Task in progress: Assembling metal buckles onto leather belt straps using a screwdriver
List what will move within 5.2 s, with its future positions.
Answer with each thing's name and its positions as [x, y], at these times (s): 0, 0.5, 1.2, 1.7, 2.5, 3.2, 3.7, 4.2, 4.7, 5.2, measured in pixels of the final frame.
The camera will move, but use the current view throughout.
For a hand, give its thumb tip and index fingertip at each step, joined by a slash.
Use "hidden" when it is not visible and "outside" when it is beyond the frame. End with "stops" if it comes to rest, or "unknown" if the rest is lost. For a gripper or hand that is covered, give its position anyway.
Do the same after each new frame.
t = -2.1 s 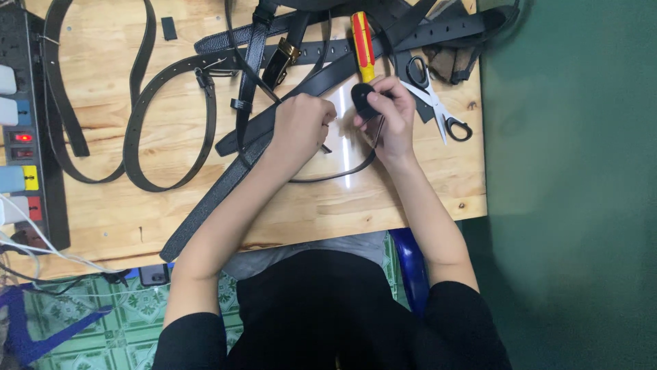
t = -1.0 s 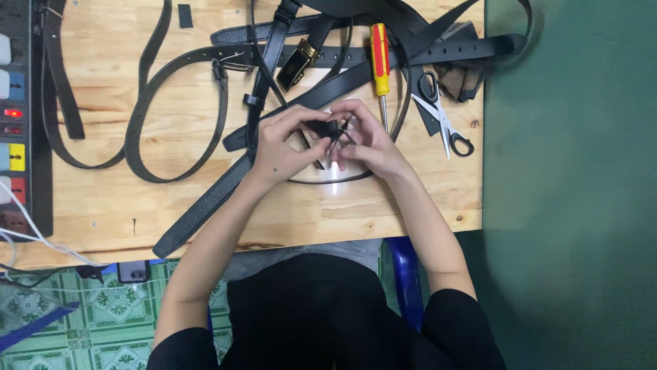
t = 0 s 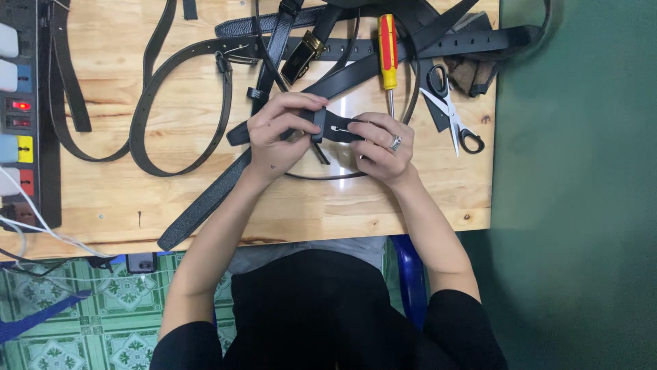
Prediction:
silver metal buckle: [382, 133] [396, 129] [365, 121] [360, 131] [374, 112] [349, 119] [350, 125] [355, 129] [360, 131] [360, 130]
short black leather tab: [339, 127] [374, 113] [344, 107] [336, 122] [332, 115] stops
small black keeper loop: [318, 125] [307, 96] [330, 140] stops
left hand: [325, 119]/[323, 128] [312, 103]/[303, 80] [344, 133]/[332, 101] [338, 130]/[334, 104] [336, 122]/[336, 108] [326, 113]/[324, 116] [321, 113]/[318, 106] [340, 134]/[336, 132] [345, 145]/[347, 147] [341, 154]/[350, 152]
right hand: [356, 136]/[351, 146] [385, 107]/[384, 115] [367, 114]/[369, 108] [360, 119]/[357, 112] [371, 99]/[373, 91] [338, 124]/[347, 95] [347, 129]/[347, 108] [353, 124]/[349, 120] [353, 141]/[355, 128] [351, 135]/[352, 128]

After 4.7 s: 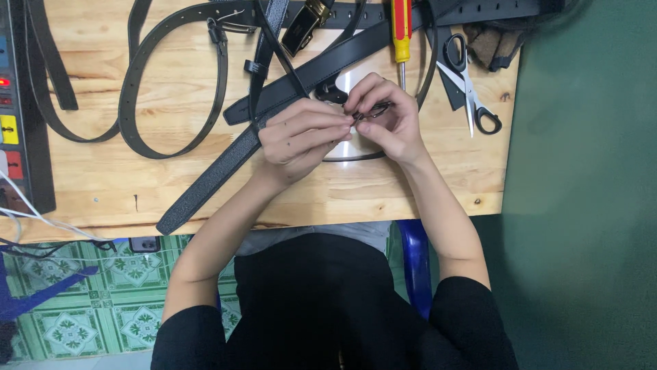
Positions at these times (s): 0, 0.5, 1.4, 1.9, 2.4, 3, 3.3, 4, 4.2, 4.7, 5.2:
silver metal buckle: [370, 112] [369, 111] [349, 101] [351, 101] [346, 98] [349, 111] [355, 113] [367, 131] [365, 130] [361, 125] [358, 115]
left hand: [352, 128]/[354, 132] [347, 138]/[357, 136] [322, 89]/[315, 80] [333, 93]/[338, 86] [312, 84]/[313, 71] [334, 103]/[332, 89] [343, 111]/[340, 99] [351, 128]/[347, 128] [347, 125]/[340, 127] [352, 124]/[342, 113] [342, 108]/[320, 78]
right hand: [361, 123]/[363, 108] [359, 116]/[360, 108] [380, 125]/[348, 73] [372, 106]/[350, 76] [372, 104]/[354, 81] [341, 115]/[346, 100] [337, 120]/[343, 109] [347, 127]/[353, 125] [345, 128]/[354, 126] [345, 119]/[349, 123] [340, 113]/[344, 112]

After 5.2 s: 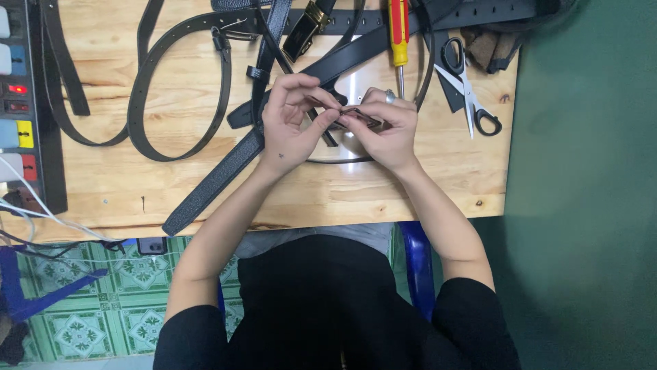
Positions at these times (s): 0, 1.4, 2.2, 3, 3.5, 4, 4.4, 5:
silver metal buckle: [355, 116] [343, 112] [347, 102] [360, 100] [349, 106] [341, 101] stops
left hand: [339, 109]/[318, 81] [341, 120]/[344, 117] [326, 104]/[330, 96] [309, 105]/[324, 106] [327, 105]/[344, 91] [342, 114]/[337, 72] [353, 123]/[346, 91] [348, 116]/[342, 93]
right hand: [339, 114]/[342, 113] [354, 109]/[349, 86] [362, 98]/[361, 73] [384, 101]/[372, 70] [361, 100]/[357, 82] [354, 105]/[357, 80] stops

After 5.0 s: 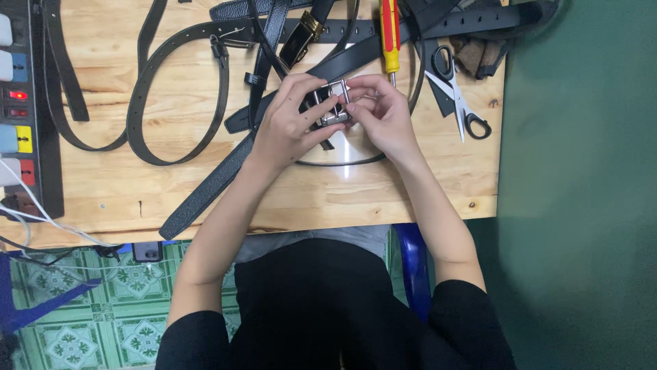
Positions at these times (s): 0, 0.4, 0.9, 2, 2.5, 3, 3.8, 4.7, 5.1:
silver metal buckle: [333, 104] [333, 103] [332, 104] [371, 131] [365, 134] hidden hidden [364, 133] [364, 133]
black leather belt strap without buckle: [281, 74] [281, 74] [281, 74] [265, 117] [290, 102] [296, 96] [305, 110] stops
left hand: [342, 119]/[337, 97] [344, 123]/[339, 99] [340, 123]/[334, 97] [291, 105]/[271, 64] [284, 76]/[284, 58] [292, 80]/[287, 70] [299, 81]/[300, 70] [340, 127]/[345, 96] [338, 128]/[342, 94]
right hand: [348, 107]/[348, 83] [339, 122]/[338, 93] [345, 122]/[335, 104] [372, 152]/[367, 130] [352, 133]/[351, 109] [318, 143]/[320, 130] [335, 139]/[337, 135] [363, 129]/[346, 130] [365, 127]/[345, 129]

